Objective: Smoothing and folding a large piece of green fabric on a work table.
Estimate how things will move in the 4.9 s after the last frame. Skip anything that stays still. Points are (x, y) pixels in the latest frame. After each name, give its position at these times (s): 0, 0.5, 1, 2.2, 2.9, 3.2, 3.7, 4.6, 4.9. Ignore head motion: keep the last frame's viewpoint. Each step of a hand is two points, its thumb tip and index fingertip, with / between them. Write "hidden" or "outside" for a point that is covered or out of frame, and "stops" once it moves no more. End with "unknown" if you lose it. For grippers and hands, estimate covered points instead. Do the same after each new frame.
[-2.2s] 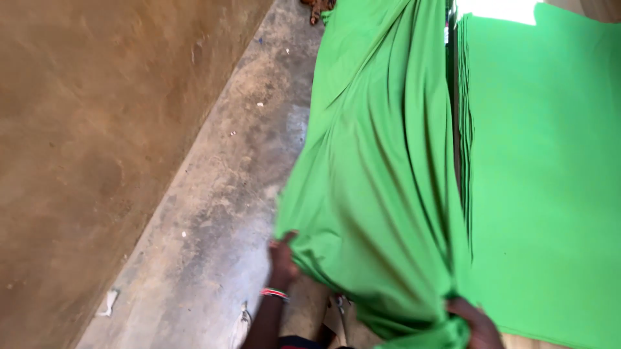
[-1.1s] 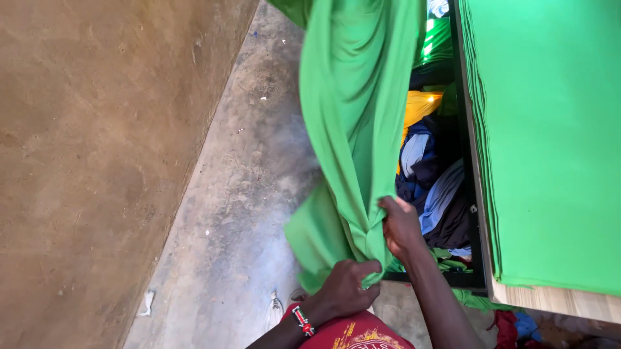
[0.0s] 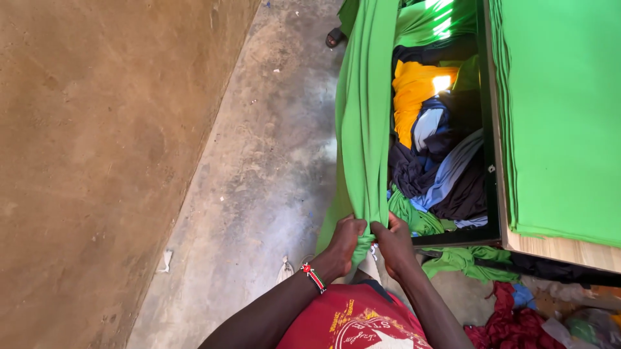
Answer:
large green fabric sheet: (366, 126) (374, 157) (380, 144) (385, 139) (385, 130) (382, 124) (369, 139) (366, 153) (366, 149)
left hand: (363, 227)/(358, 224) (339, 214)/(343, 219) (299, 225)/(313, 193) (334, 210)/(335, 200) (378, 214)/(374, 212) (382, 209)/(376, 206) (369, 213)/(364, 213) (365, 217)/(363, 218) (363, 223)/(362, 222)
right hand: (372, 227)/(368, 218) (403, 234)/(407, 225) (424, 237)/(429, 226) (424, 234)/(419, 230) (382, 227)/(384, 225) (380, 228)/(384, 224) (374, 229)/(380, 227) (370, 235)/(373, 229) (369, 237)/(374, 234)

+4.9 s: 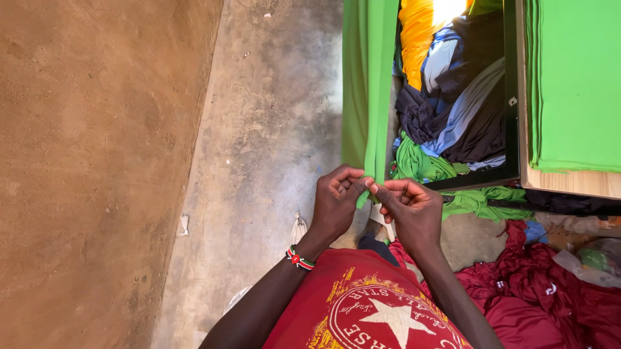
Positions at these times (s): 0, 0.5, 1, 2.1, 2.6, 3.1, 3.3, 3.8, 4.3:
large green fabric sheet: (367, 92) (367, 91) (367, 101) (364, 61) (373, 28) outside outside (378, 4) outside
left hand: (367, 176)/(367, 174) (373, 183)/(367, 186) (367, 187)/(371, 184) (374, 156)/(371, 162) (369, 134)/(364, 133) (380, 102)/(374, 109) (383, 97)/(376, 103) (385, 103)/(377, 114) (385, 97)/(377, 109)
right hand: (374, 190)/(380, 186) (373, 200)/(377, 194) (374, 200)/(378, 192) (393, 160)/(378, 149) (378, 122)/(377, 126) (389, 93)/(386, 93) (384, 95)/(387, 68) (370, 128)/(377, 143) (373, 126)/(387, 139)

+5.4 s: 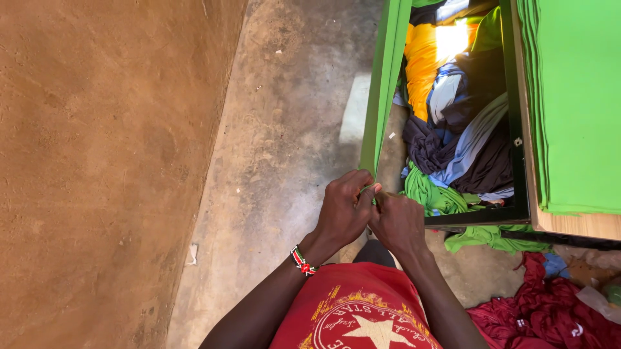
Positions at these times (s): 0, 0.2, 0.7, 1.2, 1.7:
large green fabric sheet: (384, 82) (382, 78) (376, 75) (387, 87) (415, 65)
left hand: (378, 182)/(372, 192) (374, 173)/(366, 181) (379, 169)/(369, 176) (391, 180)/(385, 190) (392, 146)/(395, 163)
right hand: (370, 200)/(383, 214) (372, 198)/(384, 210) (373, 148)/(371, 154) (388, 159)/(389, 169) (404, 173)/(394, 185)

